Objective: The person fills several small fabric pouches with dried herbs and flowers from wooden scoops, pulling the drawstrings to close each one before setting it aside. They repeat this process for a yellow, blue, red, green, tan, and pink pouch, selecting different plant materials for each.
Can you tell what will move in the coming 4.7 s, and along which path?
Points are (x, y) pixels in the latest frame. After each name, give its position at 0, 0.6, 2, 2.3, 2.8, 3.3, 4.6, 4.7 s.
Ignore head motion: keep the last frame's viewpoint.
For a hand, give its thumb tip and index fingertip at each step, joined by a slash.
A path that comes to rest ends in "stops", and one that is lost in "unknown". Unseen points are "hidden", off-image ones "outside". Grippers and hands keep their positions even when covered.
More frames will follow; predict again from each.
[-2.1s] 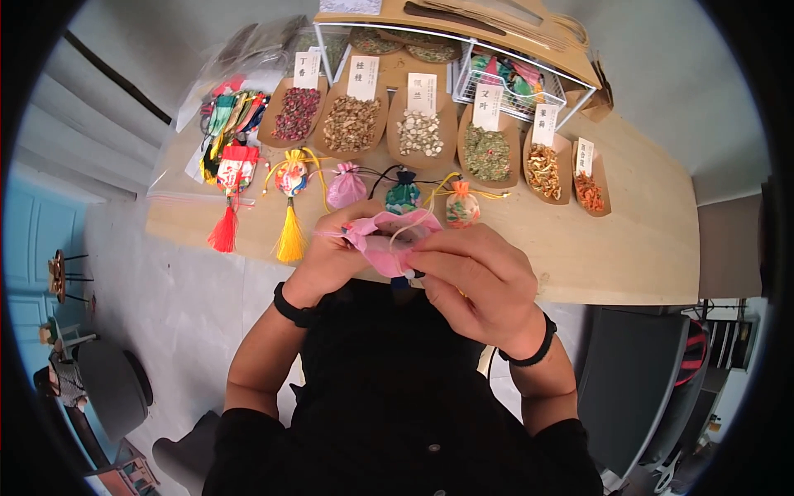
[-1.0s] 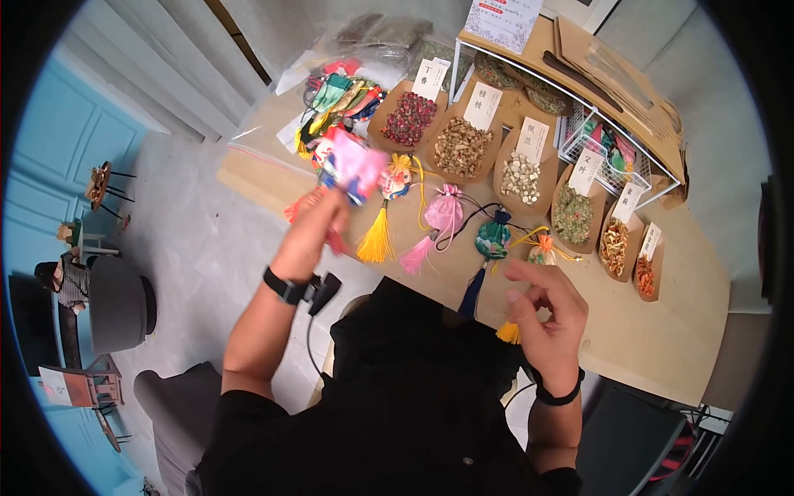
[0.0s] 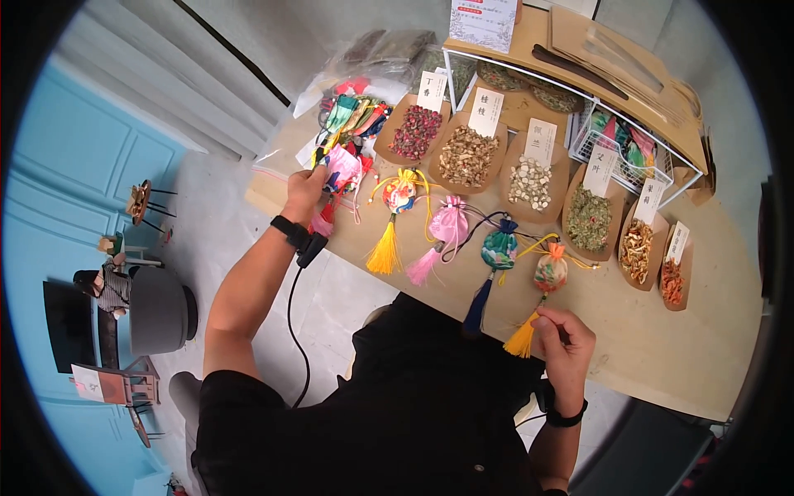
orange and cream floral pouch with yellow tassel: (551, 269) (551, 269) (563, 305) (560, 306) (561, 302) (557, 305) (575, 296) (572, 290)
left hand: (325, 167)/(323, 181) (348, 158)/(339, 156) (557, 303)/(549, 297) (553, 312)/(545, 307) (556, 312)/(545, 304) (551, 297)/(545, 300) (561, 307)/(545, 298) (566, 304)/(556, 297)
right hand: (542, 321)/(540, 315) (558, 315)/(555, 310) (572, 312)/(579, 316) (570, 313)/(577, 315) (568, 318)/(571, 311) (570, 319)/(565, 310) (590, 315)/(592, 317) (584, 310)/(590, 307)

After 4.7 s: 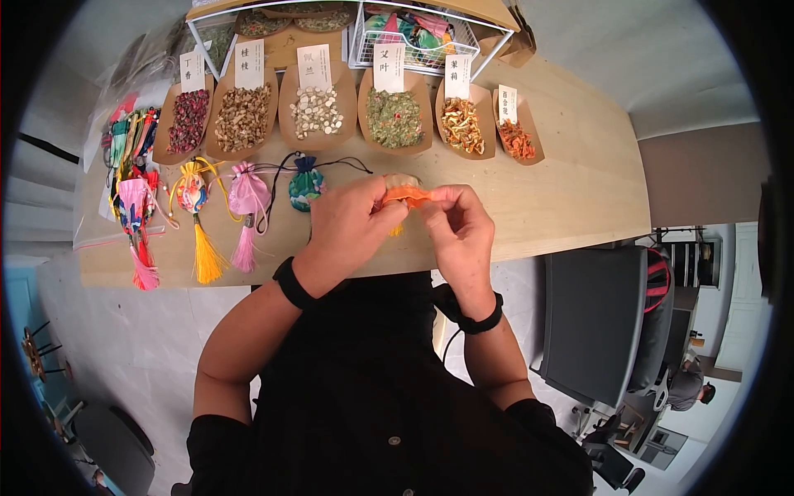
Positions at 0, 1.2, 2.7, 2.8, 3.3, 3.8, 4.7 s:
orange and cream floral pouch with yellow tassel: (406, 192) (407, 202) (400, 141) (399, 131) (396, 105) (398, 94) (406, 108)
left hand: (401, 209)/(387, 207) (393, 201)/(370, 209) (395, 141)/(398, 160) (388, 135)/(386, 162) (373, 105)/(376, 97) (409, 69)/(392, 71) (423, 73)/(399, 82)
right hand: (426, 205)/(431, 198) (429, 204)/(433, 198) (418, 128)/(414, 124) (417, 114)/(413, 112) (409, 90)/(407, 96) (408, 80)/(403, 88) (417, 95)/(414, 107)

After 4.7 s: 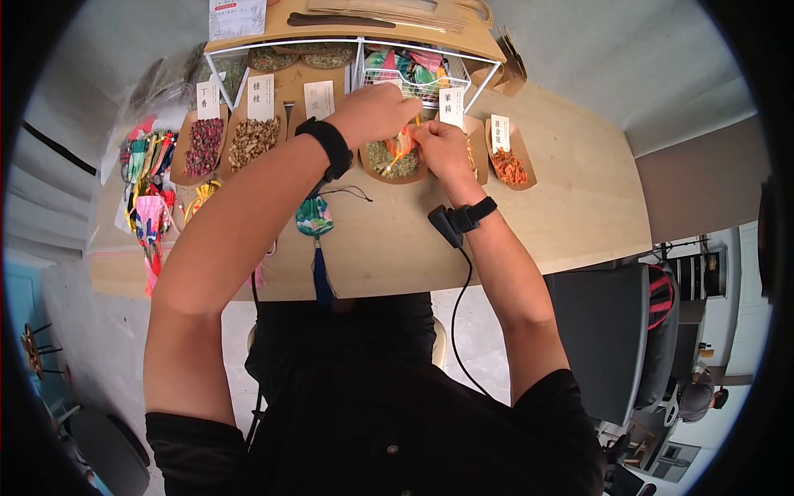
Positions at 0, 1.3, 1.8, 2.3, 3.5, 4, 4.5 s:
orange and cream floral pouch with yellow tassel: (402, 140) (404, 146) (402, 143) (301, 111) (119, 174) (122, 204) (144, 217)
left hand: (415, 108)/(395, 117) (409, 119)/(400, 122) (408, 111)/(383, 122) (264, 102)/(259, 125) (102, 199)/(114, 205) (113, 223)/(126, 228) (140, 231)/(145, 252)
right hand: (413, 128)/(410, 140) (414, 136)/(412, 152) (416, 136)/(413, 150) (399, 133)/(401, 120) (402, 167)/(398, 157) (414, 202)/(410, 194) (412, 231)/(408, 226)

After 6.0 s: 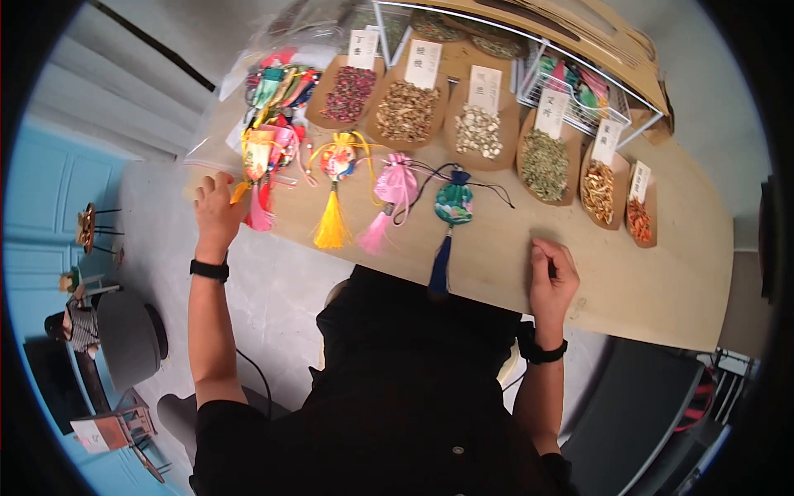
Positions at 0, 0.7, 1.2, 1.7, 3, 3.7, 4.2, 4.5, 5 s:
teal pouch with navy tassel: (454, 201) (452, 203) (472, 217) (481, 242) (478, 241) (484, 249) (488, 254) (490, 247) (493, 233)
left hand: (234, 199)/(227, 182) (433, 218)/(430, 201) (452, 206)/(441, 190) (469, 253)/(460, 247) (471, 249)/(458, 249) (476, 251)/(460, 241) (474, 260)/(469, 244) (475, 235)/(468, 228) (479, 220)/(470, 218)
right hand: (539, 249)/(538, 243) (458, 191)/(474, 178) (471, 224)/(480, 218) (487, 251)/(494, 240) (495, 252)/(506, 248) (501, 252)/(506, 243) (509, 272)/(516, 262) (509, 264)/(521, 258) (482, 261)/(495, 241)

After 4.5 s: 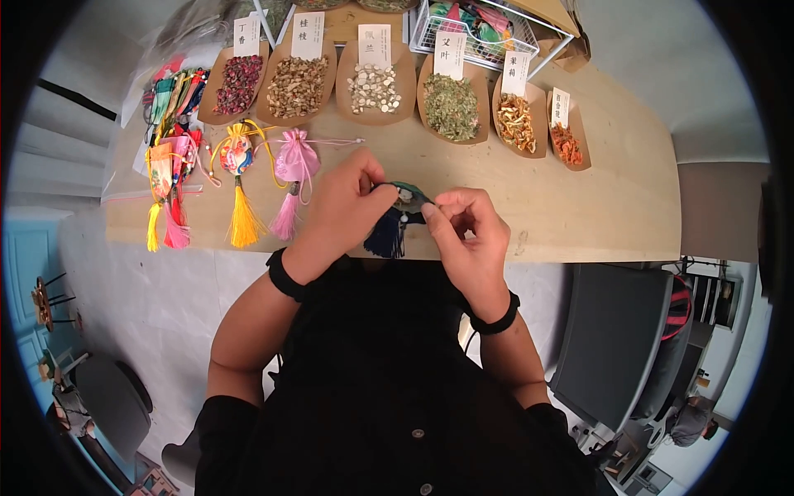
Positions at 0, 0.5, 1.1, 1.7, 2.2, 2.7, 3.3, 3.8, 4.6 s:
teal pouch with navy tassel: (407, 201) (403, 186) (374, 146) (357, 86) (372, 81) (379, 82) (381, 88) (374, 75) (358, 80)
left hand: (385, 192)/(376, 186) (385, 175)/(375, 175) (390, 177)/(403, 176) (341, 98)/(339, 112) (370, 52)/(347, 65) (378, 50)/(354, 62) (379, 59)/(353, 71) (357, 56)/(338, 65) (326, 77)/(330, 99)
right hand: (428, 213)/(439, 203) (397, 216)/(404, 192) (392, 134)/(400, 130) (376, 74)/(377, 80) (390, 72)/(389, 83) (393, 71)/(392, 79) (395, 75)/(393, 84) (398, 71)/(397, 80) (397, 63)/(387, 69)

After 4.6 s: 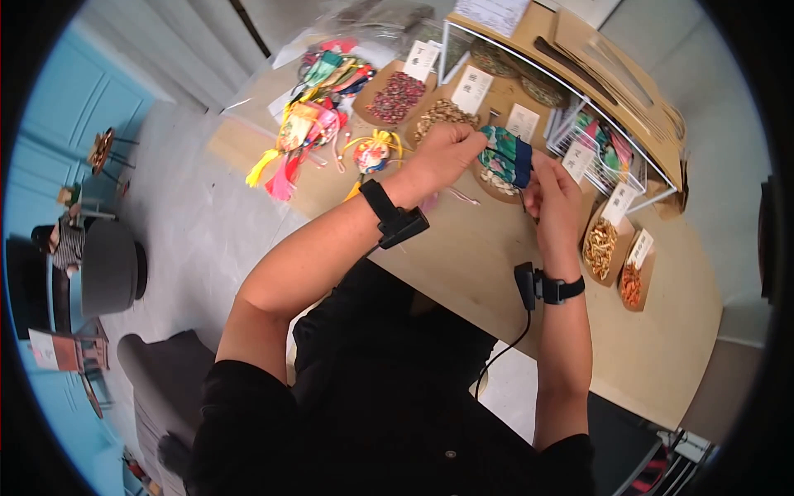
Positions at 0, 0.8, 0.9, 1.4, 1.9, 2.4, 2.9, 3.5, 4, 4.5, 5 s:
teal pouch with navy tassel: (504, 156) (299, 118) (297, 119) (293, 119) (301, 114) (295, 125) stops
plain pink satin pouch with pink tassel: (431, 198) (431, 198) (431, 198) (431, 198) (416, 188) (445, 208) (475, 243) (461, 244) (473, 247) (471, 251) (470, 242)
left hand: (481, 139)/(475, 159) (280, 124)/(288, 145) (285, 129)/(284, 151) (291, 118)/(276, 108) (301, 111)/(294, 105) (436, 196)/(425, 201) (462, 240)/(451, 244) (456, 260)/(461, 251) (457, 256)/(449, 250) (449, 245)/(443, 241) (468, 247)/(449, 234)
right hand: (538, 158)/(528, 158) (494, 234)/(487, 229) (494, 241)/(488, 238) (480, 267)/(476, 262) (425, 186)/(446, 181) (449, 219)/(459, 220) (484, 251)/(485, 252) (466, 256)/(464, 256) (488, 263)/(494, 263) (486, 263)/(497, 253) (483, 251)/(490, 246)

